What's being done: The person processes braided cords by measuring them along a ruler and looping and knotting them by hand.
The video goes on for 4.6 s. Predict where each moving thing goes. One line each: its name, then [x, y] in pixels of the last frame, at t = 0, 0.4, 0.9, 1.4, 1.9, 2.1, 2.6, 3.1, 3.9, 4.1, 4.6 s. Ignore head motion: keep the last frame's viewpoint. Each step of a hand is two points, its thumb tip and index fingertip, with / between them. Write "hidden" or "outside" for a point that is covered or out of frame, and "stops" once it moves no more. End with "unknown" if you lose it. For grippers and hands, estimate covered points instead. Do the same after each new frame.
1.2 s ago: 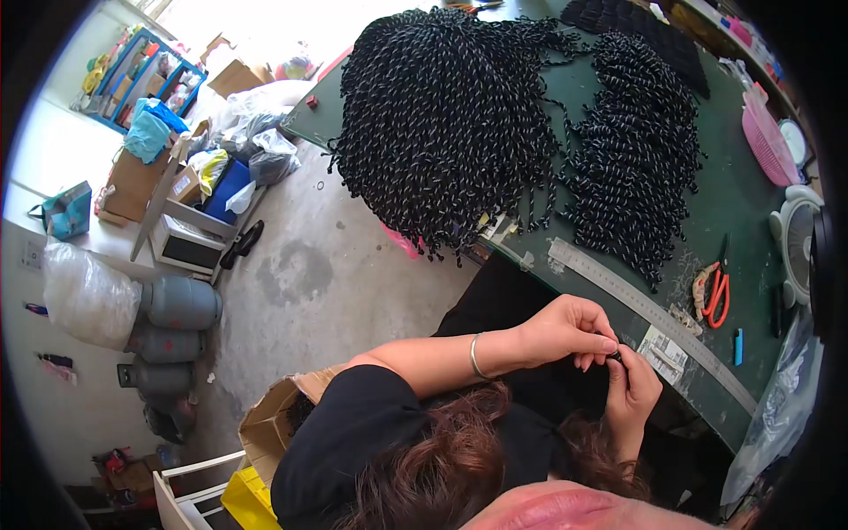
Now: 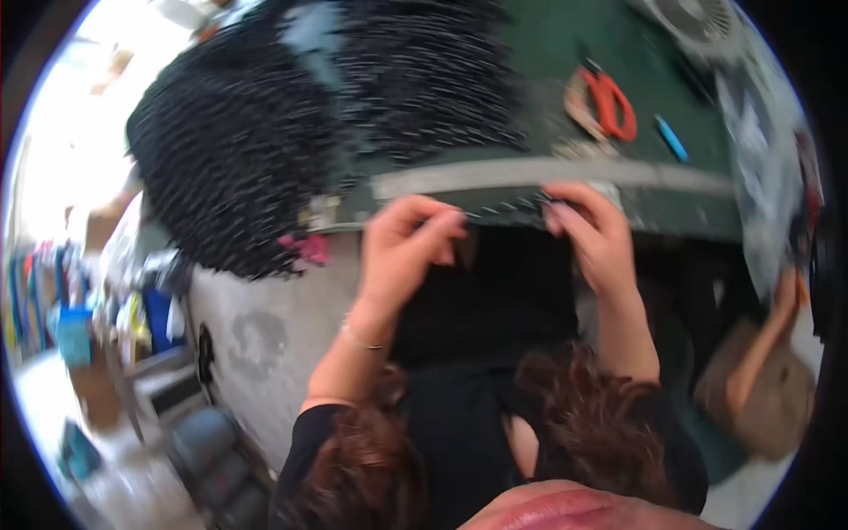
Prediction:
black braided cord with white flecks: [505, 208] [507, 212] [511, 217] [491, 242] [479, 238] [488, 235] [479, 235] [499, 217] [423, 191] [415, 75] hidden
left hand: [451, 215]/[453, 216] [451, 214]/[453, 209] [444, 215]/[450, 213] [491, 247]/[483, 231] [477, 248]/[477, 230] [470, 236]/[474, 233] [446, 216]/[451, 240] [411, 209]/[421, 226] [367, 191]/[371, 208] [337, 82]/[349, 103] outside
right hand: [561, 211]/[550, 193] [572, 213]/[561, 190] [567, 222]/[564, 200] [520, 243]/[509, 222] [504, 252]/[497, 241] [507, 250]/[501, 238] [513, 248]/[507, 236] [573, 207]/[559, 202] [559, 221]/[547, 218] [563, 219]/[552, 218] [724, 268]/[646, 203]

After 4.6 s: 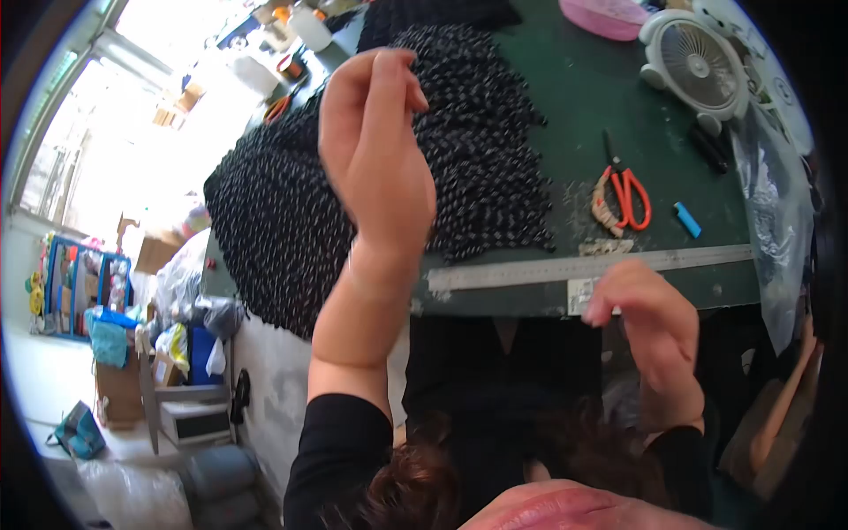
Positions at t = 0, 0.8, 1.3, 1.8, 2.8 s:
left hand: [386, 68]/[405, 66] [269, 366]/[342, 338] [159, 322]/[140, 293] [152, 331]/[140, 308] [427, 393]/[412, 385]
right hand: [668, 344]/[610, 303] [815, 273]/[769, 291] unknown

